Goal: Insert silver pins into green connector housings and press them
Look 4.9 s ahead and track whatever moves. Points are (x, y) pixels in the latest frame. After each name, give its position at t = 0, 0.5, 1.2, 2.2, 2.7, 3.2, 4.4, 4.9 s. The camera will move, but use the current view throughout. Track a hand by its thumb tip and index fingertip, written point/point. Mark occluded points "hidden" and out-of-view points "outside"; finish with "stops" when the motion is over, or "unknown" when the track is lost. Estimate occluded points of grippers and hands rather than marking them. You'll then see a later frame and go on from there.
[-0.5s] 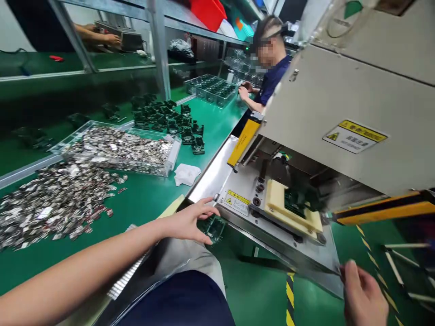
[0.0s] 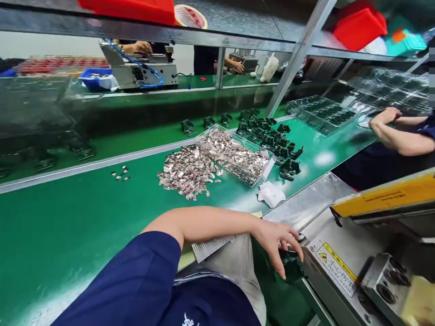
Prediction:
green connector housing: (291, 267) (191, 138) (170, 130) stops
green connector housing: hidden hidden hidden (137, 210) (193, 228) (197, 236) (221, 228) (231, 216)
left hand: (284, 282)/(302, 263) (192, 147)/(190, 132) (108, 134)/(90, 123) (141, 228)/(135, 191) (200, 243)/(196, 216) (196, 246)/(200, 223) (221, 232)/(220, 218) (230, 223)/(228, 207)

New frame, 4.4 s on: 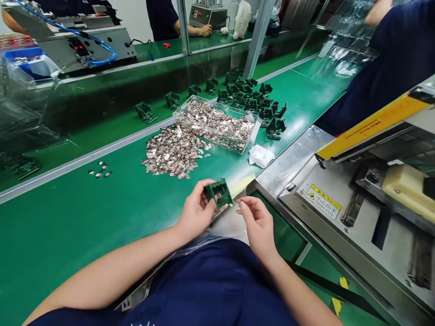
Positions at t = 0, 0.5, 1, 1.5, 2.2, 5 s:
green connector housing: (430, 187) (430, 187) (430, 187) (430, 187) (430, 187) (138, 111)
green connector housing: (219, 194) (227, 183) (223, 180) (229, 186) (300, 222) hidden
left hand: (219, 197)/(216, 185) (227, 189)/(222, 175) (224, 183)/(220, 173) (225, 191)/(225, 177) (283, 217)/(291, 201) (147, 115)/(130, 106)
right hand: (239, 204)/(237, 204) (230, 202)/(225, 215) (233, 212)/(231, 216) (230, 187)/(229, 191) (301, 245)/(318, 212) (221, 161)/(215, 158)

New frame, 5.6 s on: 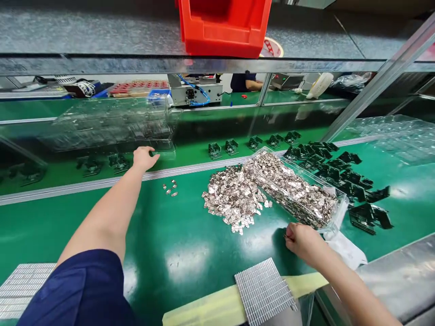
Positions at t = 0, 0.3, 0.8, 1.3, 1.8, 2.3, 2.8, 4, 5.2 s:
green connector housing: hidden (155, 159) (185, 241) (229, 264) (240, 280) (241, 287) (242, 285) (293, 272) (296, 271)
left hand: (157, 155)/(153, 151) (157, 158)/(160, 158) (193, 264)/(181, 214) (234, 282)/(227, 248) (241, 297)/(240, 265) (240, 290)/(240, 268) (243, 289)/(240, 268) (291, 280)/(289, 258) (292, 280)/(292, 258)
right hand: (290, 236)/(288, 240) (290, 239)/(294, 243) (272, 260)/(274, 251) (250, 281)/(249, 283) (245, 282)/(244, 289) (245, 289)/(250, 290) (247, 288)/(251, 289) (291, 307)/(281, 319) (289, 309)/(275, 317)

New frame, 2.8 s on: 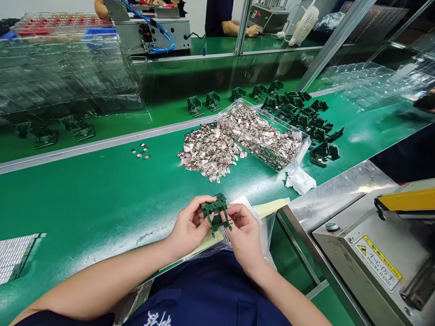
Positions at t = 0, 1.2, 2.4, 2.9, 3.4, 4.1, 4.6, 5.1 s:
green connector housing: (217, 214) (262, 199) (265, 199) (264, 198) (265, 200) (273, 215) (300, 237) hidden
left hand: (218, 216)/(215, 203) (259, 205)/(258, 191) (260, 205)/(261, 190) (259, 205)/(261, 190) (261, 205)/(259, 191) (266, 221)/(265, 202) (284, 236)/(285, 219) outside
right hand: (221, 214)/(225, 215) (258, 223)/(251, 232) (258, 225)/(247, 233) (243, 231)/(243, 244) (278, 230)/(275, 223) (272, 215)/(270, 218) (301, 252)/(327, 224) unknown

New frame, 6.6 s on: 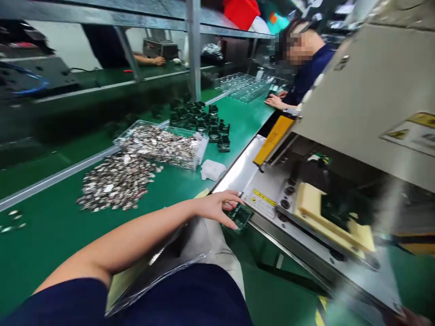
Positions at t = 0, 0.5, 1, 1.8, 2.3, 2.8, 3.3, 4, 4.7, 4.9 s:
green connector housing: (238, 216) (221, 204) (69, 140) stops
green connector housing: outside outside outside outside outside outside outside outside outside (5, 215)
left hand: (233, 233)/(244, 210) (211, 216)/(223, 194) (80, 143)/(59, 137) (169, 237)/(181, 222) (166, 237)/(178, 221) (81, 234)/(84, 229) outside outside outside (29, 203)/(44, 198)

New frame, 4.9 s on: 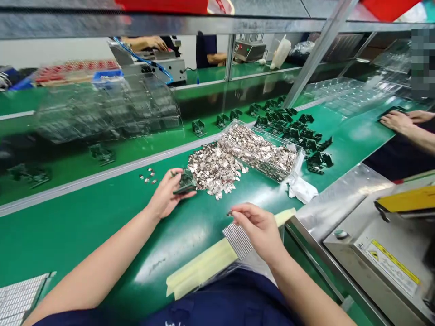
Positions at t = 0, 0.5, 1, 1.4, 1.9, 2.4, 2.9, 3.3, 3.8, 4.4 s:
green connector housing: (185, 183) (215, 218) (217, 224) (217, 224) (221, 230) (219, 232) (220, 240) (245, 254) (265, 216) (265, 216)
left hand: (180, 173)/(182, 171) (222, 240)/(210, 191) (225, 242)/(215, 212) (225, 239)/(217, 212) (220, 237)/(219, 218) (219, 234)/(217, 220) (221, 240)/(218, 227) (245, 254)/(243, 237) (271, 221)/(258, 206) (270, 220)/(259, 206)
right hand: (235, 213)/(232, 212) (231, 232)/(229, 228) (232, 234)/(230, 232) (229, 232)/(229, 230) (228, 233)/(231, 231) (225, 233)/(231, 230) (226, 237)/(235, 242) (254, 251)/(260, 255) (260, 245)/(260, 259) (259, 249)/(259, 263)

